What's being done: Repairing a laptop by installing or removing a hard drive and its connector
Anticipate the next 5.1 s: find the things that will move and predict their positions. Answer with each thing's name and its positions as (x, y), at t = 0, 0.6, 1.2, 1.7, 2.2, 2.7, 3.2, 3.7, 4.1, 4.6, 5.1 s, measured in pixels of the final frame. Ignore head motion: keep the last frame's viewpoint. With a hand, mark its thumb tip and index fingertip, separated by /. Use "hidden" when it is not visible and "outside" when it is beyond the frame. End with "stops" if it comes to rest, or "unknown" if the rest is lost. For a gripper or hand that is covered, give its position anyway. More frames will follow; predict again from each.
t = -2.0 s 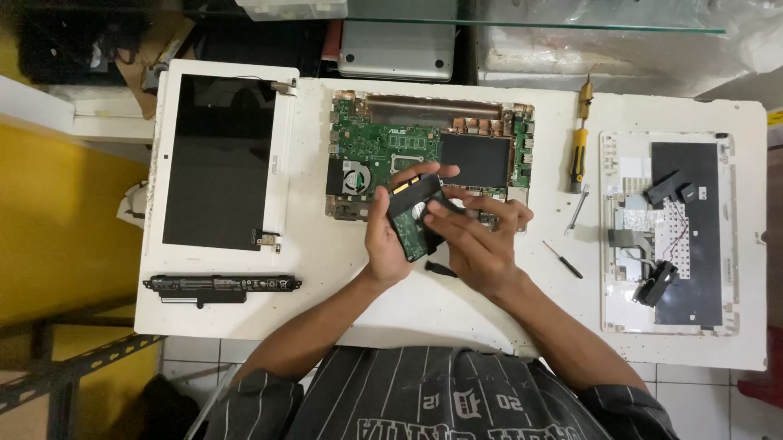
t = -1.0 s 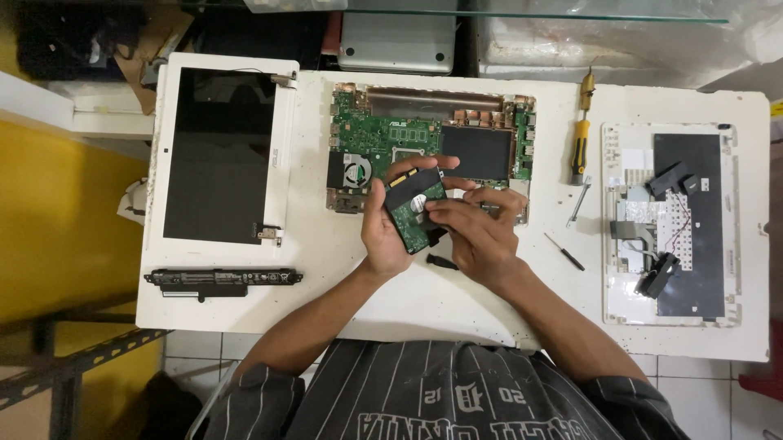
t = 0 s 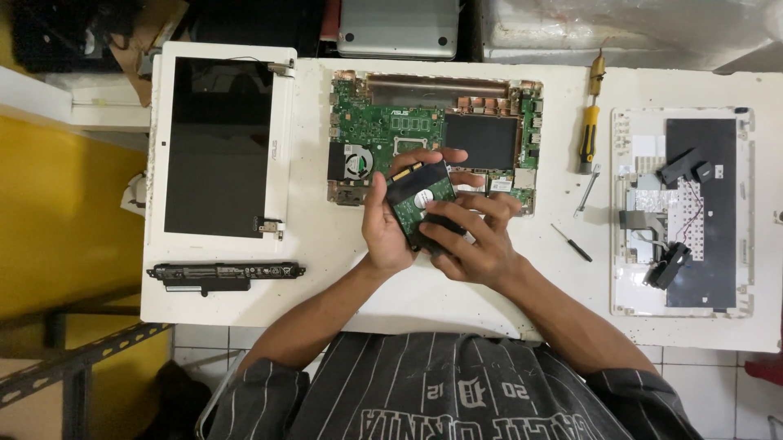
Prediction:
small black pad: (443, 230) (446, 231) (451, 233) (454, 216) (451, 204) (452, 205) (454, 203) (459, 200) (459, 203) (452, 216) (431, 232)
left hand: (370, 172)/(433, 158) (386, 174)/(444, 165) (406, 163)/(456, 161) (394, 162)/(447, 153) (418, 223)/(442, 171) (425, 227)/(444, 175) (427, 222)/(446, 171) (432, 225)/(447, 174) (434, 228)/(446, 175) (426, 222)/(439, 170) (393, 173)/(439, 157)
right hand: (428, 246)/(422, 228) (440, 243)/(439, 210) (431, 242)/(447, 216) (443, 218)/(444, 204) (453, 196)/(430, 199) (450, 195)/(428, 202) (450, 196)/(428, 202) (452, 192)/(433, 207) (453, 194)/(435, 210) (445, 209)/(427, 222) (431, 228)/(417, 226)

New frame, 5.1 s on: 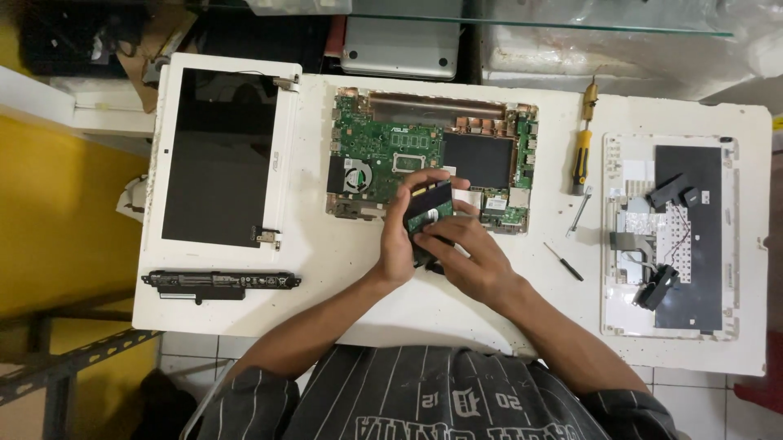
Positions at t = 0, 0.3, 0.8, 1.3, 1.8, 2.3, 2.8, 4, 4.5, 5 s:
hard drive with green circuit board: (429, 213) (441, 248) (441, 250) (440, 233) (439, 223) (435, 219) (432, 221) (440, 217) (444, 224) (445, 224)
small black pad: (431, 247) (449, 232) (447, 227) (452, 224) (451, 228) (451, 229) (451, 234) (461, 228) (473, 225) (478, 221)
left hand: (396, 189)/(440, 175) (423, 205)/(466, 201) (420, 206)/(466, 201) (416, 217)/(458, 200) (424, 219)/(460, 190) (424, 226)/(459, 189) (423, 226)/(455, 190) (437, 224)/(466, 188) (440, 233)/(462, 186) (440, 238)/(461, 191)
right hand: (431, 243)/(417, 241) (454, 219)/(440, 215) (451, 224)/(439, 223) (453, 213)/(447, 218) (445, 217)/(441, 223) (450, 218)/(446, 224) (454, 213)/(445, 220) (462, 209)/(453, 216) (475, 203)/(461, 209) (473, 204)/(468, 207)

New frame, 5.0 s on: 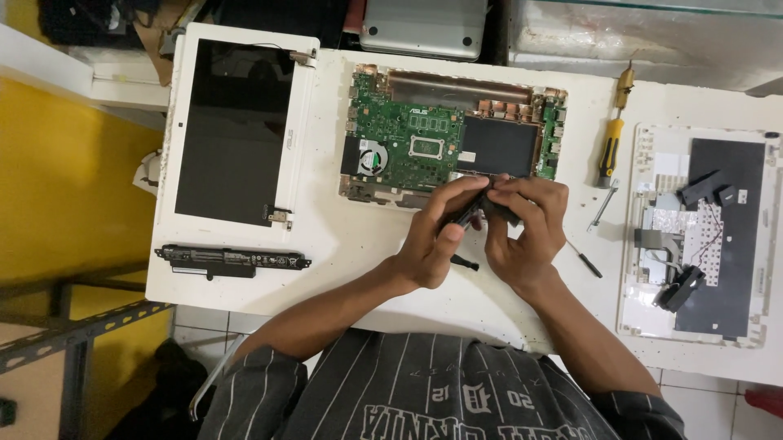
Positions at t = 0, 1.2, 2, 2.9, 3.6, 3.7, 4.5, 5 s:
hard drive with green circuit board: (465, 211) (430, 186) (449, 205) (452, 206) (428, 192) (434, 197) (427, 186) (420, 188)
small black pad: (500, 210) (446, 211) (491, 200) (488, 195) (441, 217) (438, 224) (436, 228) (444, 209)
left hand: (460, 226)/(484, 177) (394, 147)/(421, 155) (458, 175)/(441, 181) (450, 174)/(436, 185) (387, 156)/(419, 143) (392, 163)/(435, 149) (398, 146)/(440, 133) (386, 147)/(436, 137)
right hand: (495, 192)/(491, 195) (468, 213)/(449, 208) (485, 194)/(481, 181) (478, 196)/(480, 184) (450, 220)/(440, 216) (441, 225)/(427, 226) (445, 245)/(422, 236) (458, 227)/(435, 218)

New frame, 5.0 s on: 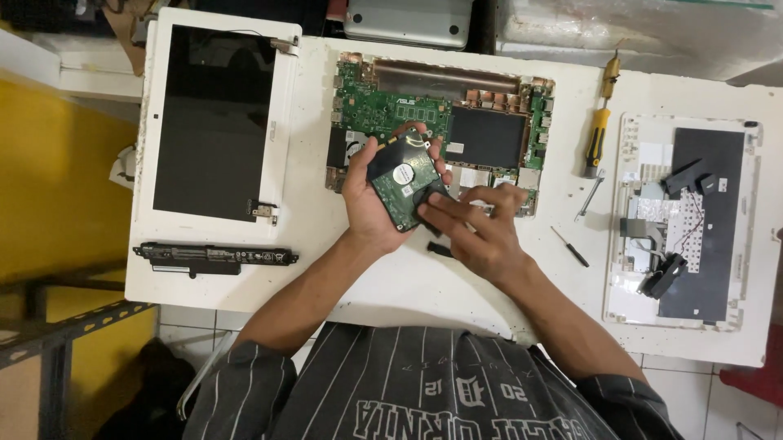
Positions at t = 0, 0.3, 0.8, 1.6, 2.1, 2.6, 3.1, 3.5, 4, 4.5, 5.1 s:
hard drive with green circuit board: (406, 182) (403, 179) (409, 188) (435, 231) (407, 182) (431, 219) (416, 193) (390, 173) (431, 224) (384, 170) (430, 224)
small black pad: (431, 203) (428, 198) (423, 218) (439, 203) (420, 212) (438, 190) (420, 211) (412, 206) (439, 192) (408, 203) (438, 192)
left hand: (370, 140)/(421, 129) (340, 137)/(415, 127) (344, 146)/(421, 137) (406, 172)/(465, 173) (349, 140)/(425, 131) (400, 164)/(458, 166) (375, 149)/(435, 150) (337, 129)/(403, 125) (416, 168)/(458, 170) (337, 127)/(394, 123) (422, 169)/(458, 169)
right hand: (445, 220)/(422, 213) (445, 220)/(421, 216) (432, 238)/(407, 231) (450, 203)/(427, 201) (431, 224)/(403, 221) (447, 203)/(423, 200) (432, 215)/(410, 213) (427, 221)/(400, 219) (455, 197)/(431, 191) (425, 225)/(398, 223) (456, 191)/(433, 185)

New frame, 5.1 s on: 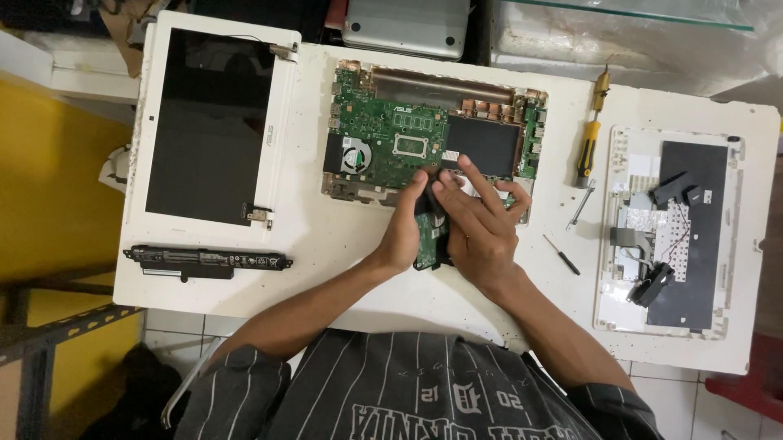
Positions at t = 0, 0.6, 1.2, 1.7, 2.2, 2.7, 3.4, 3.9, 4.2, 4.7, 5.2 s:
hard drive with green circuit board: (428, 229) (420, 212) (382, 175) (424, 216) (401, 191) (396, 187) (427, 216) (396, 187) (385, 181) (387, 184) (411, 208)
small black pad: (437, 197) (431, 197) (411, 206) (438, 191) (420, 202) (421, 203) (441, 188) (420, 202) (407, 216) (407, 219) (424, 200)
left hand: (421, 175)/(456, 175) (398, 157)/(429, 162) (343, 130)/(393, 127) (419, 156)/(446, 167) (366, 137)/(413, 138) (353, 129)/(401, 130) (412, 168)/(439, 176) (358, 140)/(398, 138) (343, 146)/(382, 130) (339, 148)/(383, 133) (373, 168)/(413, 152)
right hand: (455, 196)/(432, 190) (446, 201)/(426, 194) (427, 213)/(406, 206) (453, 193)/(431, 184) (438, 208)/(415, 200) (438, 206)/(416, 201) (454, 194)/(436, 185) (433, 209)/(415, 200) (416, 232)/(394, 229) (414, 234)/(395, 234) (435, 208)/(417, 201)

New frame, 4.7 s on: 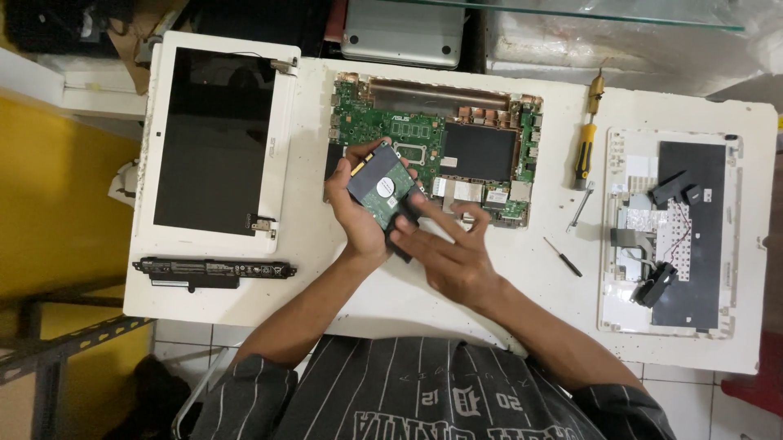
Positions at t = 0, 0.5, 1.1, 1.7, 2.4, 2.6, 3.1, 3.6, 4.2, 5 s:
hard drive with green circuit board: (384, 189) (407, 213) (423, 226) (426, 231) (425, 238) (424, 226) (422, 228) (424, 229) (424, 233) (421, 222)
small black pad: (404, 224) (420, 205) (425, 199) (430, 199) (423, 207) (432, 197) (427, 205) (429, 199) stops
left hand: (336, 156)/(379, 140) (370, 175)/(409, 158) (398, 178)/(442, 172) (399, 173)/(447, 175) (395, 180)/(440, 181) (391, 182)/(438, 172) (395, 197)/(433, 175) (398, 193)/(435, 176) (405, 188)/(444, 177) (398, 169)/(439, 166)
right hand: (411, 239)/(392, 238) (431, 212)/(413, 206) (440, 203)/(415, 200) (448, 199)/(421, 197) (433, 220)/(410, 218) (452, 200)/(429, 194) (439, 218)/(421, 212) (436, 213)/(424, 208) (444, 203)/(434, 196) (447, 206)/(425, 198)

